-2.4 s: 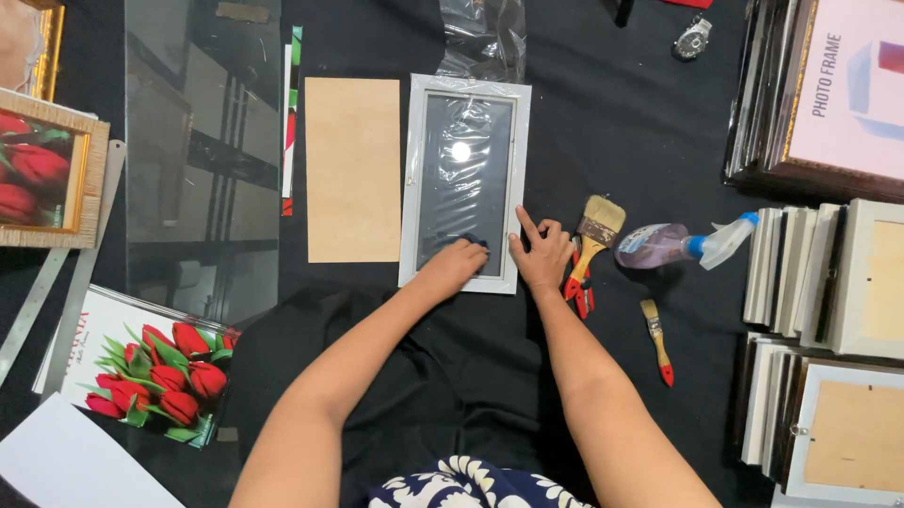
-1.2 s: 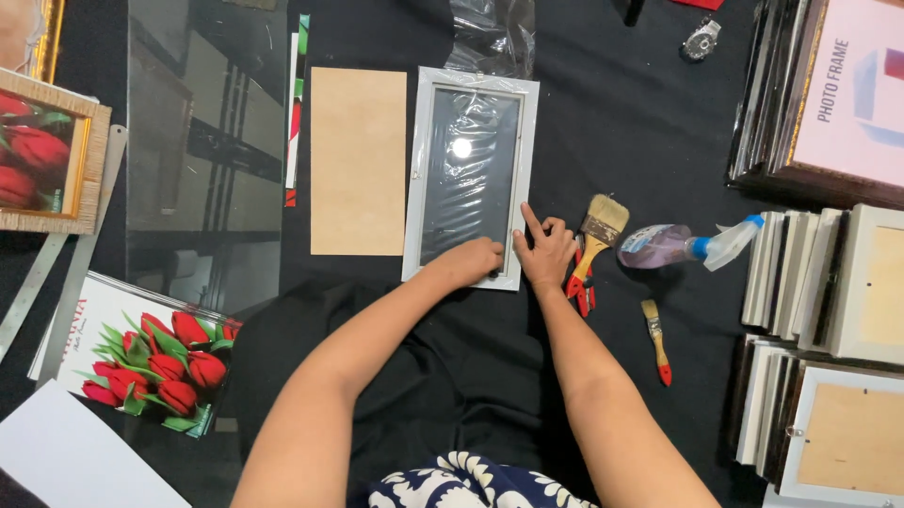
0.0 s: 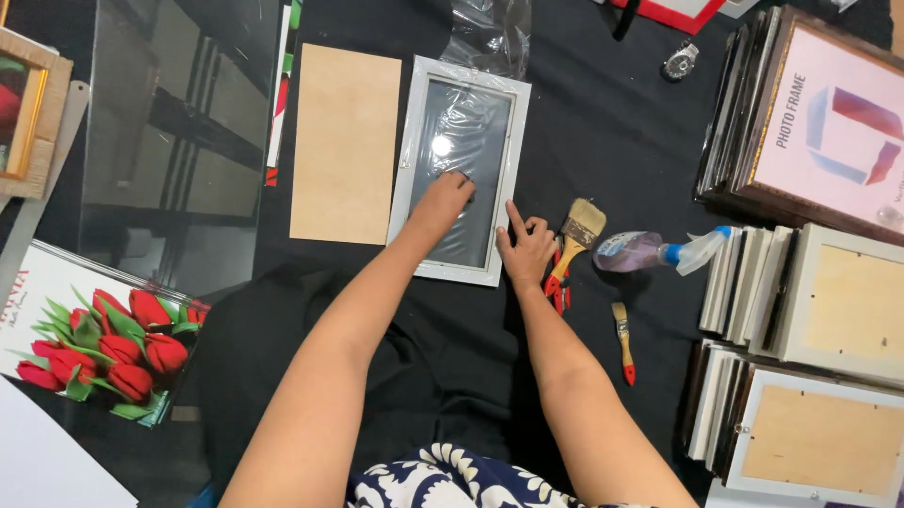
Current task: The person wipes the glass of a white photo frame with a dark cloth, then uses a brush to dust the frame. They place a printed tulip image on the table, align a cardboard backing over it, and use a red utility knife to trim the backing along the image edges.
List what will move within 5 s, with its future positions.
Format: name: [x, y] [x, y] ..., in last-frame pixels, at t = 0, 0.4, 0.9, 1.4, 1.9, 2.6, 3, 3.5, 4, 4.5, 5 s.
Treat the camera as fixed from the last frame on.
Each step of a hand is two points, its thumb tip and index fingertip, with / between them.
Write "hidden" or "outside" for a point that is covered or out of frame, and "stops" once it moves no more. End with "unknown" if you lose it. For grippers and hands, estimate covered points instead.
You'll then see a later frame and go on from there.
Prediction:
dark cloth: [463, 185] [486, 209] [470, 237] [421, 239] [482, 240] [417, 209] [420, 208] [477, 225] [376, 208] [364, 218] [378, 229]
wide paintbrush with red-tipped handle: [575, 240] [575, 240] [575, 240] [575, 240] [575, 240] [575, 240] [578, 233] [572, 237] [576, 236] [461, 243] [424, 231]
left hand: [463, 193]/[468, 193] [489, 220]/[494, 220] [471, 246]/[478, 252] [425, 257]/[431, 261] [476, 249]/[489, 240] [413, 220]/[422, 206] [417, 222]/[426, 207] [480, 236]/[486, 237] [372, 204]/[373, 184] [360, 208]/[367, 195] [366, 226]/[380, 216]
right hand: [499, 227]/[508, 202] [502, 229]/[510, 204] [502, 229]/[510, 204] [501, 228]/[510, 204] [515, 220]/[515, 204] [547, 211]/[543, 212] [570, 244]/[591, 221] [505, 234]/[508, 218] [555, 284]/[550, 265] [479, 243]/[479, 242] [433, 228]/[437, 224]

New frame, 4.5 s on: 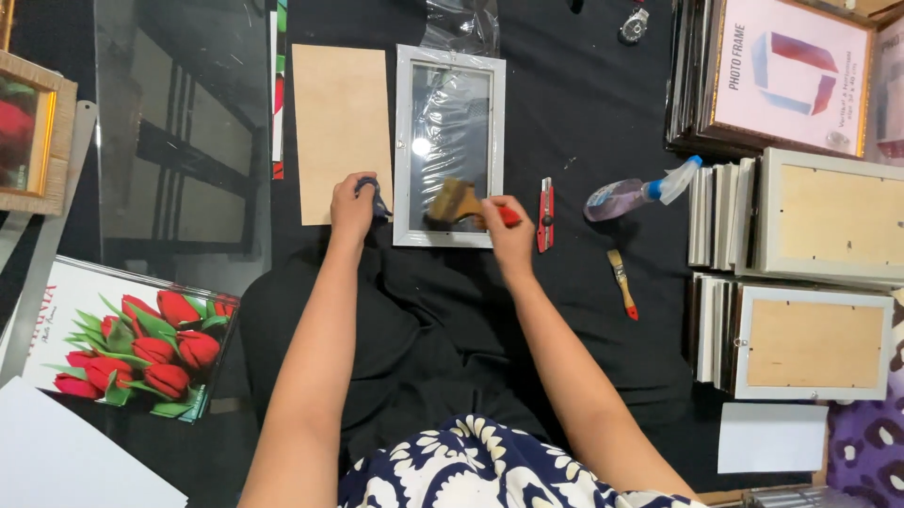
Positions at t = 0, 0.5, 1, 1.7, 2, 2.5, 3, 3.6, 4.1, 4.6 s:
dark cloth: [374, 198] [387, 210] [370, 199] [378, 197] [379, 196] [380, 197] [380, 195] [384, 195] [384, 199] [543, 225]
wide paintbrush with red-tipped handle: [468, 206] [432, 201] [482, 158] [486, 86] [454, 70] [441, 70] [522, 90] [461, 179] [554, 200] [562, 216]
left hand: [369, 188]/[374, 177] [375, 207]/[387, 197] [413, 223]/[401, 181] [415, 224]/[407, 177] [416, 222]/[406, 176] [419, 224]/[408, 178] [417, 225]/[407, 178] [416, 221]/[406, 178] [378, 216]/[380, 192] [535, 241]/[542, 204]
right hand: [485, 203]/[484, 202] [440, 197]/[443, 193] [499, 148]/[500, 147] [501, 68]/[505, 74] [468, 60]/[470, 60] [449, 96]/[442, 90] [514, 112]/[515, 100] [477, 171]/[475, 170] [555, 209]/[555, 207] [561, 274]/[553, 236]

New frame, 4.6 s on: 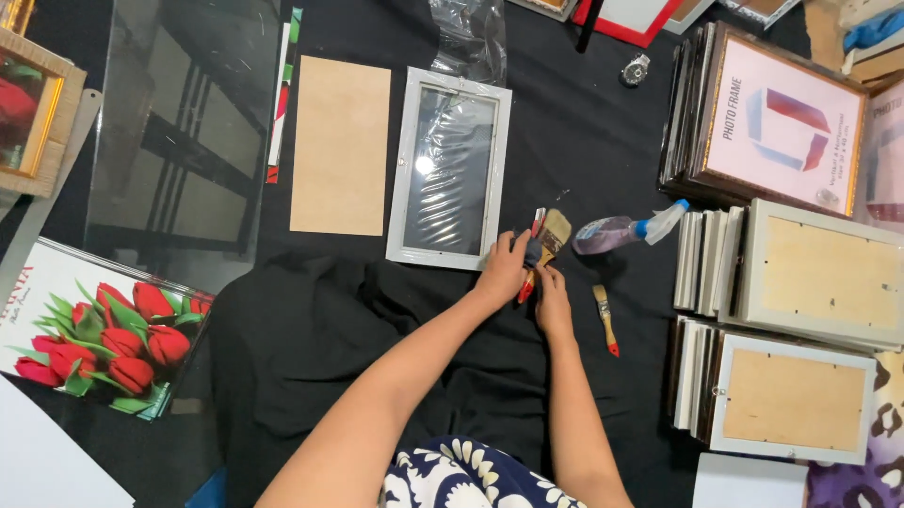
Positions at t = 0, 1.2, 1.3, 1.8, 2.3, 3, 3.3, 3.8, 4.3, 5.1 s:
printed tulip sheet: [99, 329] [70, 344] [82, 333] [103, 323] [67, 334] [65, 338] [64, 349] [76, 183] [191, 204] [185, 199]
short steel ruler: [41, 212] [41, 212] [41, 212] [41, 212] [41, 212] [20, 292] [10, 276] stops
left hand: [518, 267]/[527, 231] [182, 291]/[173, 283] [179, 337]/[150, 331] [155, 378]/[104, 404] [110, 362]/[65, 363] [50, 248]/[32, 237] [38, 237]/[23, 228] [22, 248]/[22, 253] [197, 268]/[169, 259] [207, 268]/[179, 262]
right hand: [543, 302]/[537, 263] [219, 289]/[217, 281] [205, 303]/[205, 289] [216, 324]/[222, 291] [187, 326]/[198, 311] [192, 312]/[201, 299] [180, 315]/[193, 303] [238, 223]/[235, 214] [360, 211]/[391, 199] [352, 213]/[390, 160]

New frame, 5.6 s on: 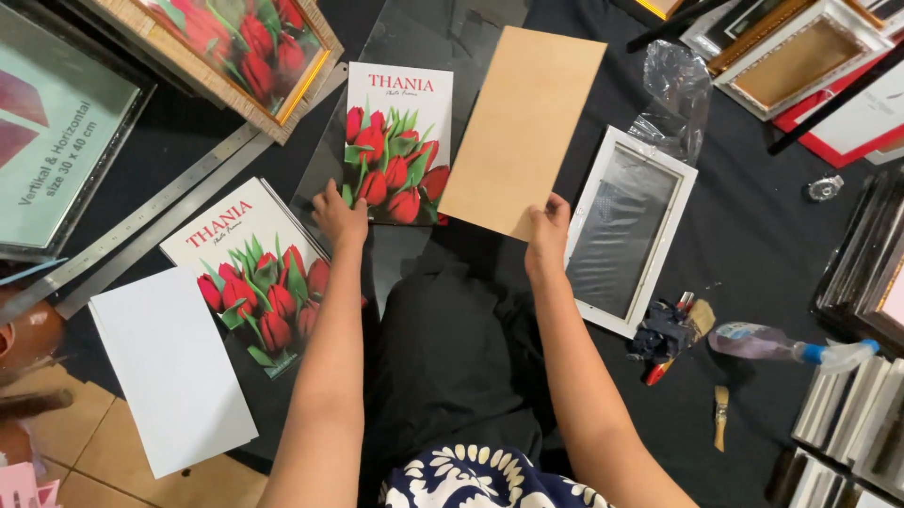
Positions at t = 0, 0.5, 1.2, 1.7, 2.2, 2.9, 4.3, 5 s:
tan cardboard backing: [523, 133] [402, 135] [400, 141] [410, 138] [394, 153] stops
printed tulip sheet: [398, 144] [346, 107] [351, 108] [351, 108] [351, 108] [340, 132] stops
left hand: [360, 200]/[331, 184] [366, 194]/[342, 176] [371, 202]/[355, 179] [391, 205]/[370, 180] [379, 226]/[362, 201] [319, 226]/[323, 205] [372, 225]/[357, 193] [367, 224]/[354, 193]
right hand: [535, 209]/[547, 194] [431, 200]/[439, 188] [426, 212]/[439, 184] [446, 203]/[453, 178] [443, 214]/[444, 192] [451, 216]/[453, 212] stops

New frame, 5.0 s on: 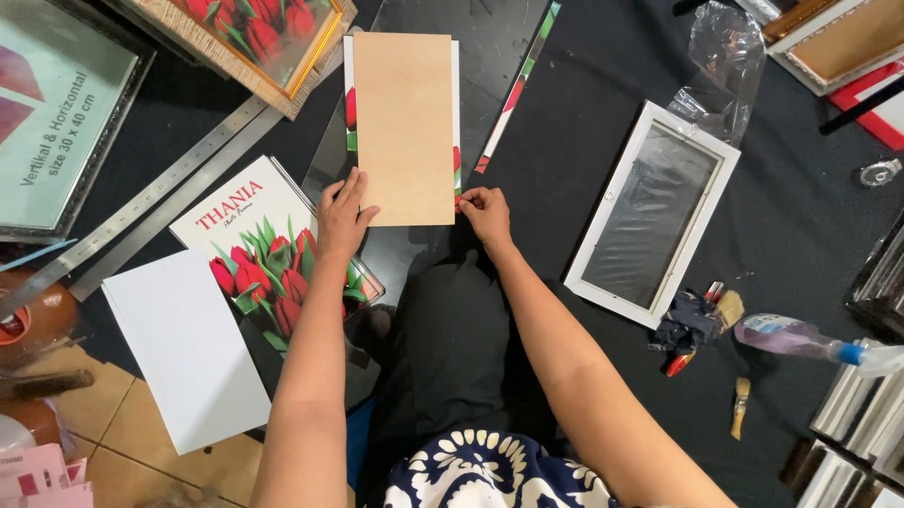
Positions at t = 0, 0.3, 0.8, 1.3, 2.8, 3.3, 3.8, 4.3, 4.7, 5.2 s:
dark cloth: [685, 323] [685, 323] [685, 323] [685, 323] [685, 323] [685, 323] [685, 323] [670, 350] [680, 334] [680, 334]
left hand: [378, 206]/[364, 172] [377, 206]/[363, 173] [375, 205]/[360, 172] [407, 229]/[354, 178] [421, 217]/[396, 176] [418, 216]/[403, 182] [405, 211]/[388, 177] [404, 214]/[390, 181] [401, 212]/[386, 179] [408, 207]/[387, 183]
right hand: [461, 202]/[464, 199] [458, 204]/[463, 199] [456, 201]/[461, 199] [453, 200]/[461, 203] [450, 196]/[457, 201] [528, 204]/[526, 201] [707, 325]/[721, 337] [678, 323]/[670, 324] [675, 297]/[701, 300] [693, 293]/[720, 295]

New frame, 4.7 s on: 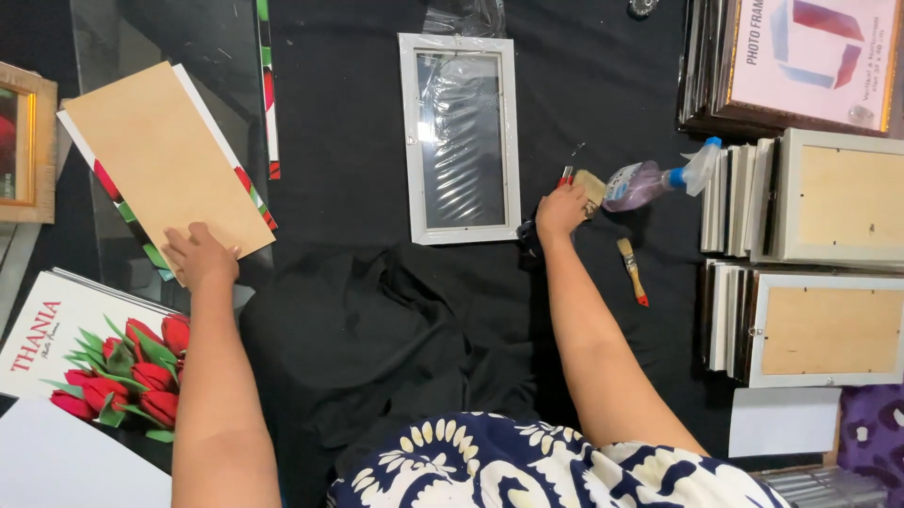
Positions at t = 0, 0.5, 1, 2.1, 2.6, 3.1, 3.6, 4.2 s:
red utility knife: [565, 181] [563, 174] [461, 154] [258, 151] [220, 138] [217, 131] [172, 88] [180, 90]
left hand: [233, 252]/[197, 228] [237, 243]/[202, 231] [239, 245]/[203, 231] [206, 192]/[165, 135] [197, 198]/[170, 129] [194, 195]/[167, 128] stops
right hand: [546, 197]/[567, 188] [551, 187]/[574, 177] [460, 166]/[460, 151] [264, 158]/[271, 157] [230, 158]/[239, 141] [231, 152]/[240, 136] [182, 96]/[196, 83] [200, 114]/[202, 99]

